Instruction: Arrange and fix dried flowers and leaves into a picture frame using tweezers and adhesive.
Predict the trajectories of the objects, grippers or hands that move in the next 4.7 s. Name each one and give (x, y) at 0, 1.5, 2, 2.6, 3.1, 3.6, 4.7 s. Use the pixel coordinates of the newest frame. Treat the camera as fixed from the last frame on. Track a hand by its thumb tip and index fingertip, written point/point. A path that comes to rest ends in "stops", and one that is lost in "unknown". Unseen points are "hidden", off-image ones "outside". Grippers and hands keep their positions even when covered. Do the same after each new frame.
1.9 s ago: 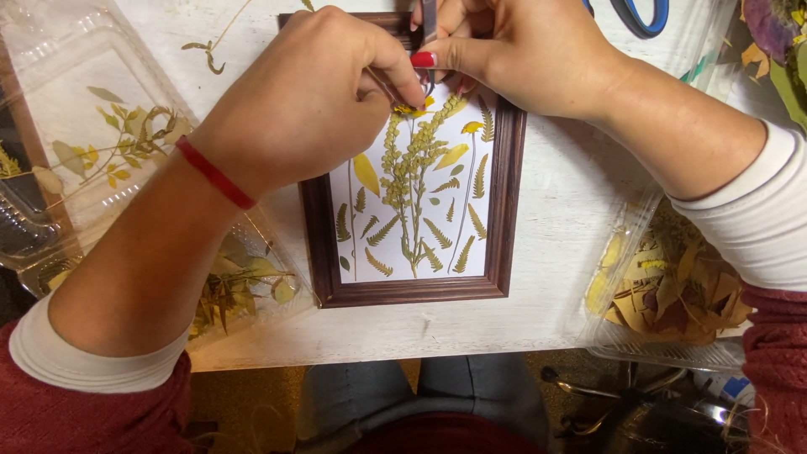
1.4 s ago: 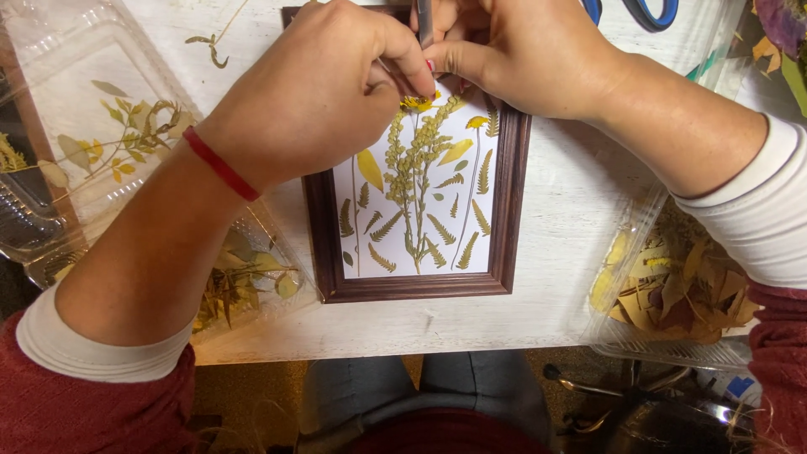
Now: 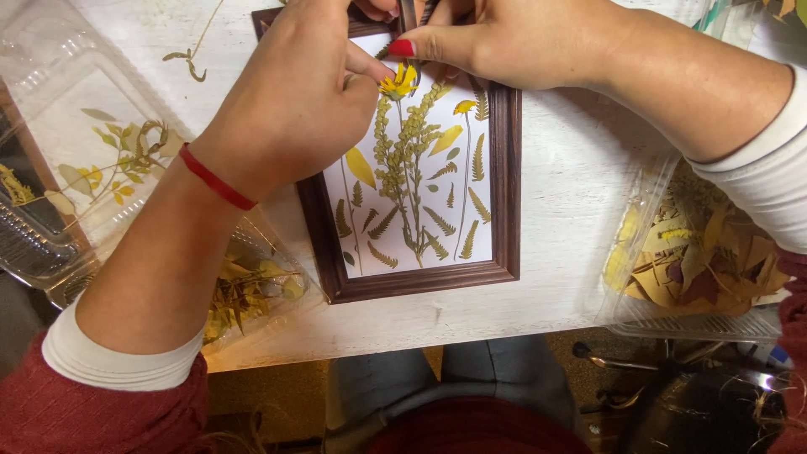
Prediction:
metal tweezers: (409, 18) (441, 42) (405, 59) (409, 64) (407, 62) (415, 62) (415, 49)
left hand: (370, 66)/outside (372, 79)/(384, 19) (363, 79)/(386, 17) (370, 87)/(378, 21) (354, 84)/(388, 55) (352, 140)/(380, 91) (426, 181)/(413, 121)
right hand: (405, 46)/(422, 57) (443, 12)/(436, 26) (405, 35)/(415, 63) (404, 37)/(415, 67) (414, 41)/(417, 67) (407, 37)/(406, 70) (409, 20)/(408, 45)

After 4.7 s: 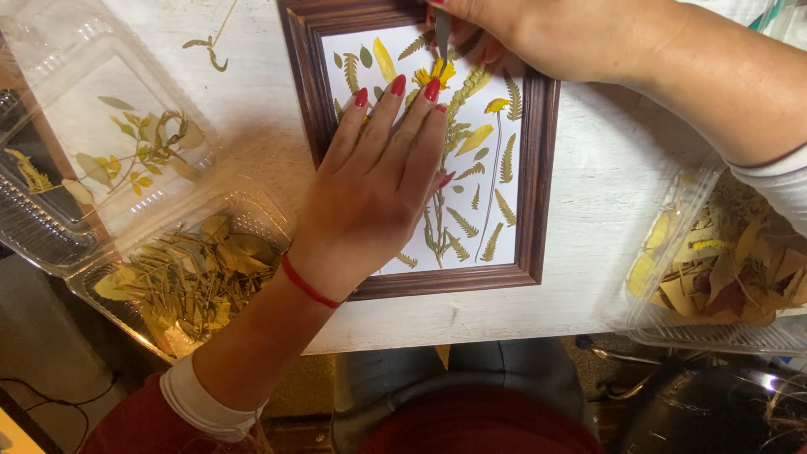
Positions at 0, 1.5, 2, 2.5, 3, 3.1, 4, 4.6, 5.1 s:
metal tweezers: (443, 28) (444, 32) (443, 34) (446, 33) (440, 36) (440, 36) (444, 30) (449, 20) outside
dried yellow flower with thin stem: (435, 76) (430, 85) (426, 86) (424, 84) (426, 88) (426, 87) (439, 77) (439, 78) (414, 85)
left hand: (447, 172)/(436, 108) (419, 102)/(387, 30) (421, 90)/(398, 22) (423, 93)/(402, 7) (420, 97)/(411, 26) (422, 100)/(413, 29) (402, 100)/(424, 40) (398, 102)/(422, 51) (391, 120)/(405, 63)
right hand: outside/(435, 23) outside/(459, 40) outside/(445, 33) outside/(444, 29) outside/(451, 29) outside/(450, 32) outside/(454, 37) outside/(456, 21) outside/(466, 3)

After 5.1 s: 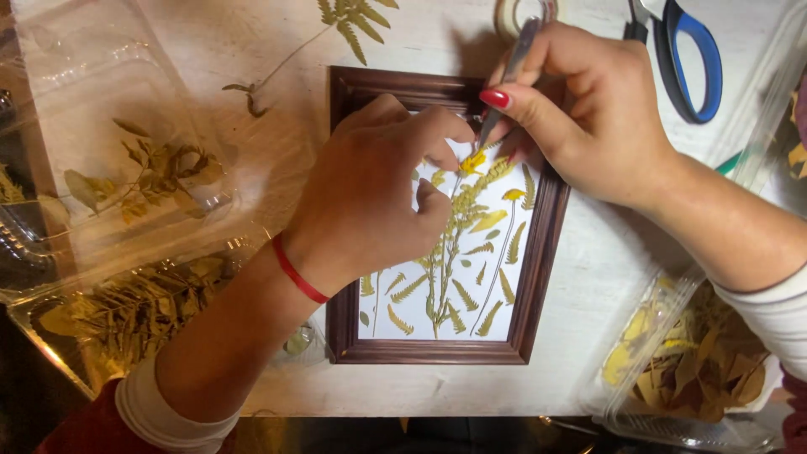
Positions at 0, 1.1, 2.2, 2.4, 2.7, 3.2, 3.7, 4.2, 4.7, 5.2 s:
metal tweezers: (508, 78) (511, 79) (561, 33) (590, 149) (509, 254) (505, 226) (481, 229) (482, 238) (481, 237) (476, 231)
left hand: (431, 184)/(461, 140) (418, 173)/(451, 153) (400, 181)/(426, 180) (361, 265)/(379, 233) (457, 428)/(448, 416) (455, 419)/(456, 399) (459, 413)/(452, 391) (455, 415)/(451, 393) stops
right hand: (498, 90)/(515, 100) (500, 93)/(517, 106) (576, 16)/(577, 43) (565, 178)/(572, 178) (518, 259)/(533, 248) (514, 243)/(513, 206) (483, 238)/(478, 177) (489, 243)/(484, 192) (480, 235)/(493, 206) (476, 237)/(469, 181)

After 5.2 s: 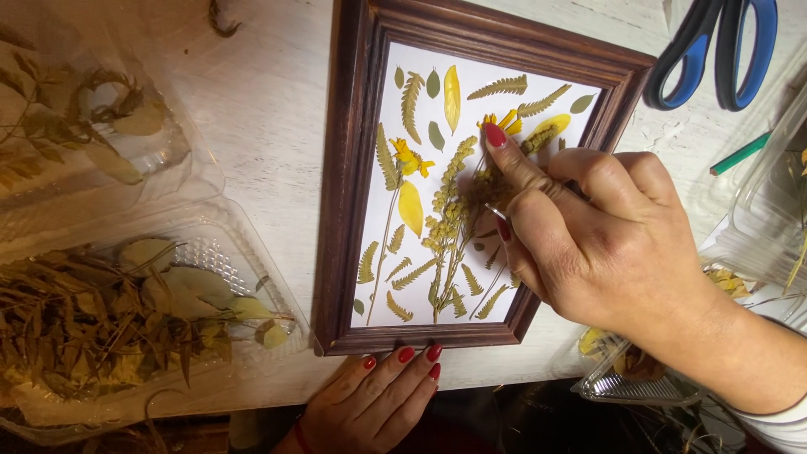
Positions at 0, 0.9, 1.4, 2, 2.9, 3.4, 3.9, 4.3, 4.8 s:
metal tweezers: (497, 212) (545, 206) (557, 253) (560, 255) (547, 234) (535, 229) (533, 236) (552, 221) (631, 167)
left hand: (427, 398)/(429, 376) (427, 404)/(429, 381) (429, 401)/(427, 379) (425, 406)/(430, 384) (428, 412)/(436, 385) (425, 416)/(432, 388) (424, 412)/(430, 386) (427, 412)/(429, 389) (424, 418)/(430, 391)
right hand: (490, 217)/(499, 146) (547, 214)/(535, 162) (562, 234)/(595, 233) (535, 273)/(548, 217) (534, 242)/(541, 203) (532, 252)/(564, 215) (520, 247)/(520, 203) (541, 243)/(539, 215) (594, 202)/(607, 212)

